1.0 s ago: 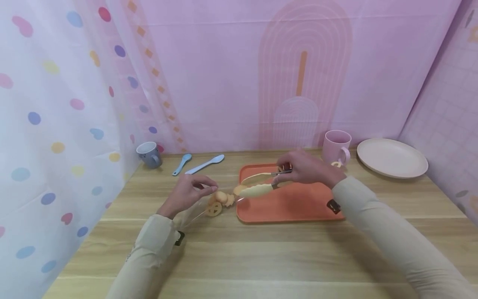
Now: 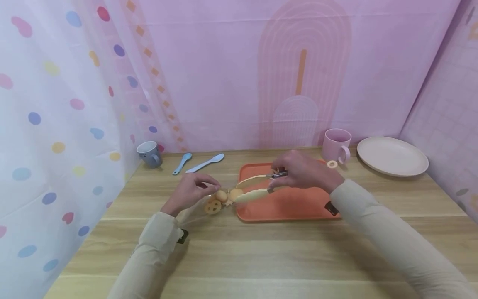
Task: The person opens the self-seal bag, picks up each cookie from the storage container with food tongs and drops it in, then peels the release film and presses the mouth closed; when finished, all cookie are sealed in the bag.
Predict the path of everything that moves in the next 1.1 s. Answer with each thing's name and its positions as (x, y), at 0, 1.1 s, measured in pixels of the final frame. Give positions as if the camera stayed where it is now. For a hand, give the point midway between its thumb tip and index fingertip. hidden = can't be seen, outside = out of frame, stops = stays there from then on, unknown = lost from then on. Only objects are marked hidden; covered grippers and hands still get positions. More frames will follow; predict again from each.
right hand: (264, 184) (253, 186)

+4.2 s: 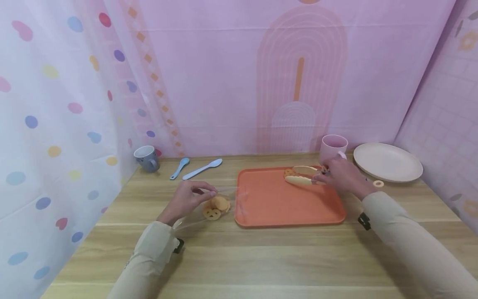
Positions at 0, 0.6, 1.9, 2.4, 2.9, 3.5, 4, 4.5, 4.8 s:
yellow food tongs: (326, 176) (310, 185) (305, 183) (297, 181) (290, 187) (272, 192) (261, 200) (257, 200) (251, 201)
smiley face cookie: (289, 173) (289, 173) (289, 173) (266, 179) (252, 187) (236, 192) hidden hidden hidden
right hand: (308, 176) (294, 184) (289, 183) (279, 180) (278, 185) (259, 194) (249, 199) (244, 202) (237, 202)

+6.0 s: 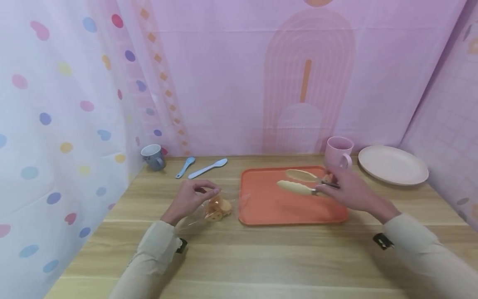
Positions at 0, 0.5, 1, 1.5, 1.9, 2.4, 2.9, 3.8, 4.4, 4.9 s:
yellow food tongs: (326, 187) (378, 191) (392, 200) (394, 206) stops
clear self-seal bag with cookies: (217, 208) (217, 208) (216, 209) (216, 208) (216, 208) (216, 207) (217, 206) (218, 205) (222, 202) (224, 202)
left hand: (209, 190) (210, 191) (210, 191) (208, 193) (209, 193) (208, 194) (210, 193) (215, 178) (216, 173) (218, 172)
right hand: (306, 184) (357, 189) (372, 197) (336, 190) (253, 195) (236, 191) (229, 189) (216, 171) stops

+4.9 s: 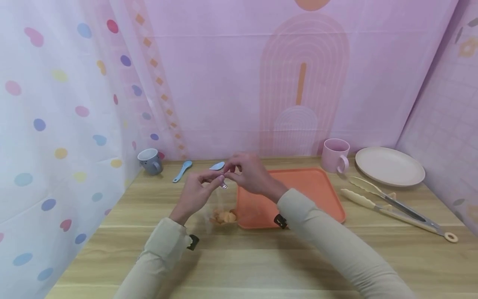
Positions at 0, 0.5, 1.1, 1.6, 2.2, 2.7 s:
left hand: (215, 176) (218, 182) (214, 179) (217, 181) (218, 185) unknown

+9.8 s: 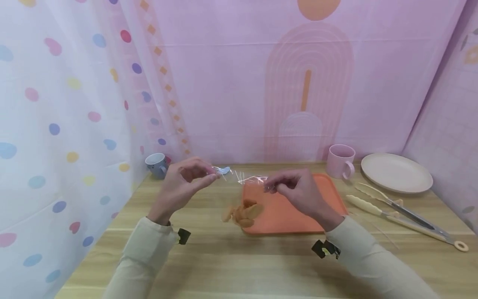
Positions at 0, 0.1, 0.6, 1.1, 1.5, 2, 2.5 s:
clear self-seal bag with cookies: (239, 199) (238, 200) (225, 203) (224, 203) (218, 200) (214, 199) hidden
left hand: (205, 178) (207, 177) (211, 177) (213, 179) (203, 173) (194, 172) unknown
right hand: (259, 185) (261, 186) (237, 188) (212, 190) (217, 201) (225, 202) unknown

